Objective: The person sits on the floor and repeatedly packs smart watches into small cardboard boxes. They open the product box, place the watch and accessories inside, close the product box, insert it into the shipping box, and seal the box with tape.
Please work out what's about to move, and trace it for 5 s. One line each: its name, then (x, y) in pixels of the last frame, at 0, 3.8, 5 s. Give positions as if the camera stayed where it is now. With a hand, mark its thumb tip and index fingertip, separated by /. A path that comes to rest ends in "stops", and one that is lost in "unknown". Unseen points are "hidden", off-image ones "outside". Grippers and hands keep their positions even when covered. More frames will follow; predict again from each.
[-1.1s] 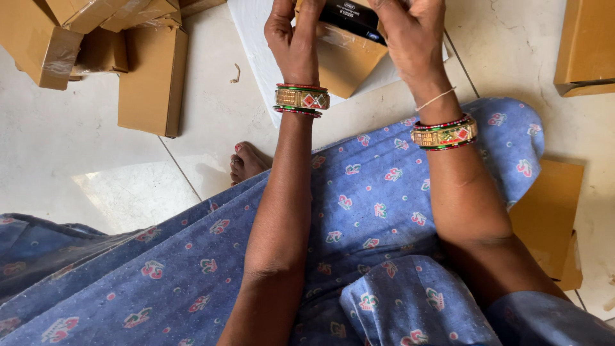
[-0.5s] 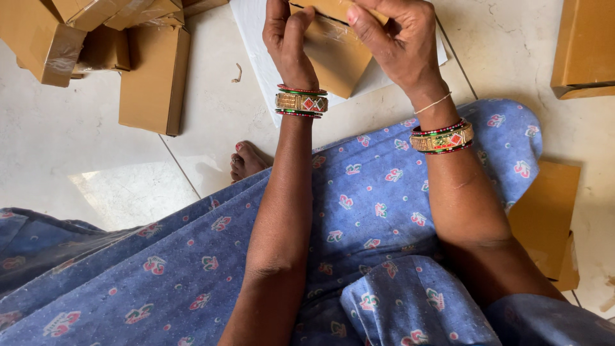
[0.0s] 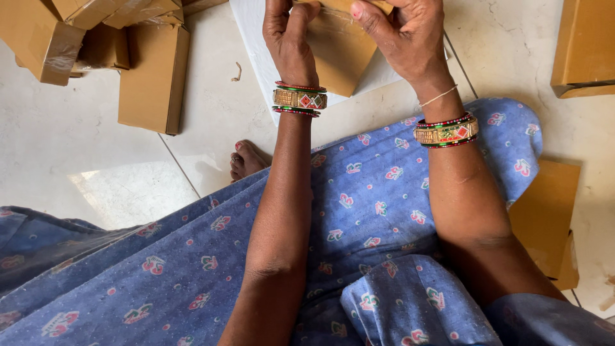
brown cardboard shipping box: (341, 43) (298, 12) (290, 26)
left hand: (305, 8)/(308, 6) (298, 11)/outside outside
right hand: (360, 11)/(359, 11) outside (317, 6)/outside

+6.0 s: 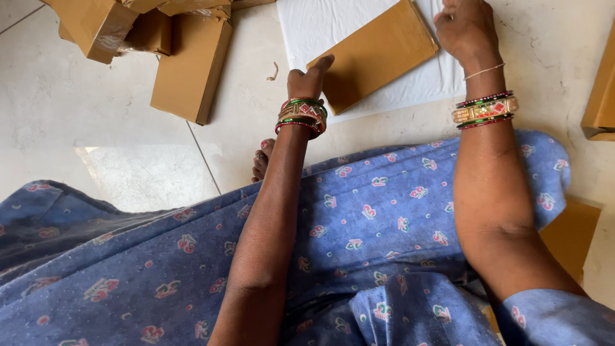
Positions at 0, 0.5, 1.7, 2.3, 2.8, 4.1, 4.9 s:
brown cardboard shipping box: (373, 56) (383, 51) (345, 39) (354, 35) (364, 33) (282, 48) (179, 81)
left hand: (329, 56)/(311, 78) (324, 51)/(330, 67) (279, 45)/(279, 39) (286, 35)/(297, 41) (285, 38)/(294, 42) (220, 86)/(243, 70) (248, 34)/(259, 30)
right hand: (437, 16)/(444, 9) (319, 80)/(331, 34) (348, 42)/outside (382, 9)/(409, 2) outside/(427, 5) (331, 47)/(336, 27) (350, 24)/(352, 10)

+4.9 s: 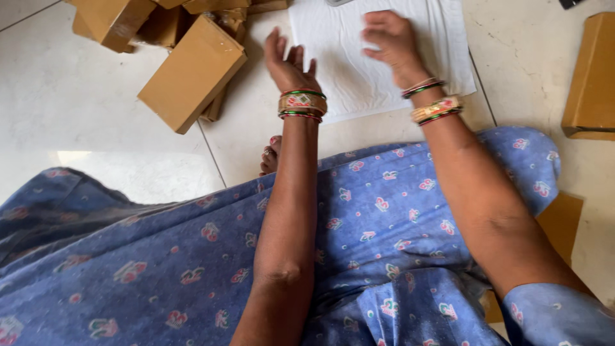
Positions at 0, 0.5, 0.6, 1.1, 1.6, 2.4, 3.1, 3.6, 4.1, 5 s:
black smart watch box lid: hidden hidden hidden (469, 9) (485, 24) (444, 41) (450, 42) (445, 47) (442, 57) (441, 76)
black smart watch box: hidden hidden hidden (448, 34) (444, 53) (472, 44) stops
left hand: (271, 34)/(279, 33) (358, 43)/(370, 40) (356, 44)/(368, 40) (360, 55)/(365, 56) (367, 61)/(374, 60) (386, 59)/(388, 47) (391, 72)/(387, 55) (385, 72)/(379, 60) (382, 70)/(376, 60) (378, 61)/(382, 66)

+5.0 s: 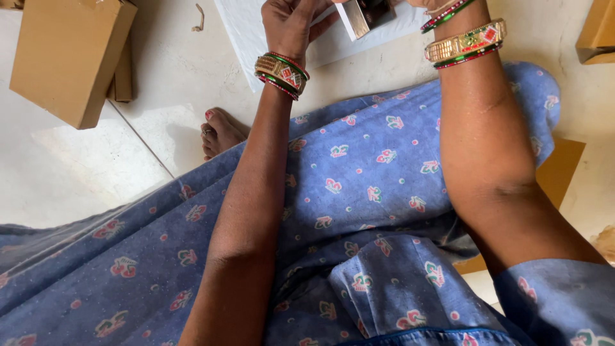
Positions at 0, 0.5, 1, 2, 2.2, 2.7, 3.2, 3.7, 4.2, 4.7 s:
black smart watch box lid: (363, 14) outside outside outside stops
white watch box tray: hidden (344, 10) outside outside outside outside outside outside outside outside
smart watch body: hidden (366, 4) outside hidden hidden hidden hidden hidden hidden hidden

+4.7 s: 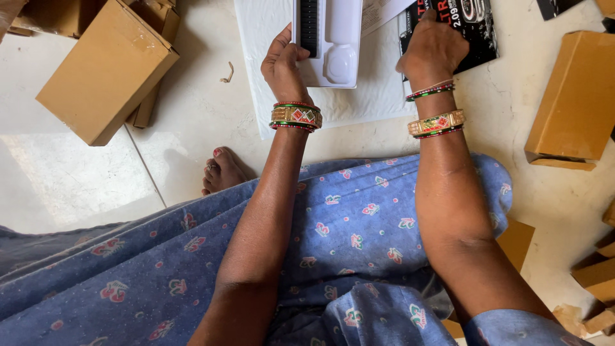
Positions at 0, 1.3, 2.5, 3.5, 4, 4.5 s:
white watch box tray: (328, 38) (296, 36) (343, 49) (316, 41) (347, 50) (327, 37)
black watch strap with buckle: hidden (270, 22) (326, 33) (294, 27) (330, 35) (307, 23)
white charging cable: (355, 26) (355, 26) (364, 30) (335, 21) (373, 33) hidden
left hand: (297, 51)/(298, 25) (263, 47)/(261, 22) (304, 53)/(309, 31) (284, 51)/(282, 20) (310, 57)/(317, 29) (302, 42)/(291, 20)
right hand: (407, 62)/(430, 32) (398, 18)/(401, 4) (389, 10)/outside unknown

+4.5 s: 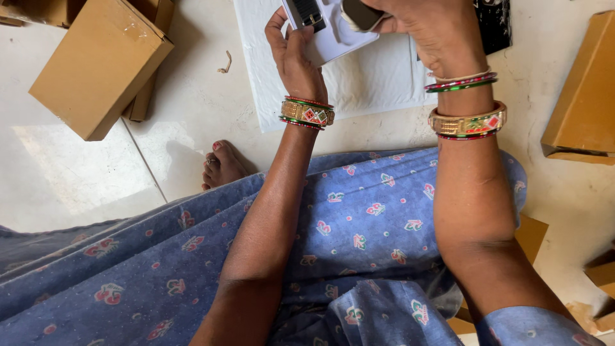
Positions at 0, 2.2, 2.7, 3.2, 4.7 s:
black smart watch box lid: (491, 25) (491, 25) (465, 29) (377, 39) (356, 53)
white watch box tray: (329, 27) (341, 44) (345, 43) (341, 50) hidden
black watch strap with buckle: (307, 12) (318, 22) (323, 23) hidden hidden
smart watch body: (360, 13) (355, 56) (361, 53) hidden hidden
left hand: (302, 33)/(291, 10) (311, 49)/(310, 20) (316, 48)/(313, 21) (337, 44)/(333, 17) (338, 34)/(336, 46)
right hand: outside (394, 1)/(400, 3) (441, 21)/(473, 5) (340, 32)/(369, 3) (471, 42)/(535, 5)

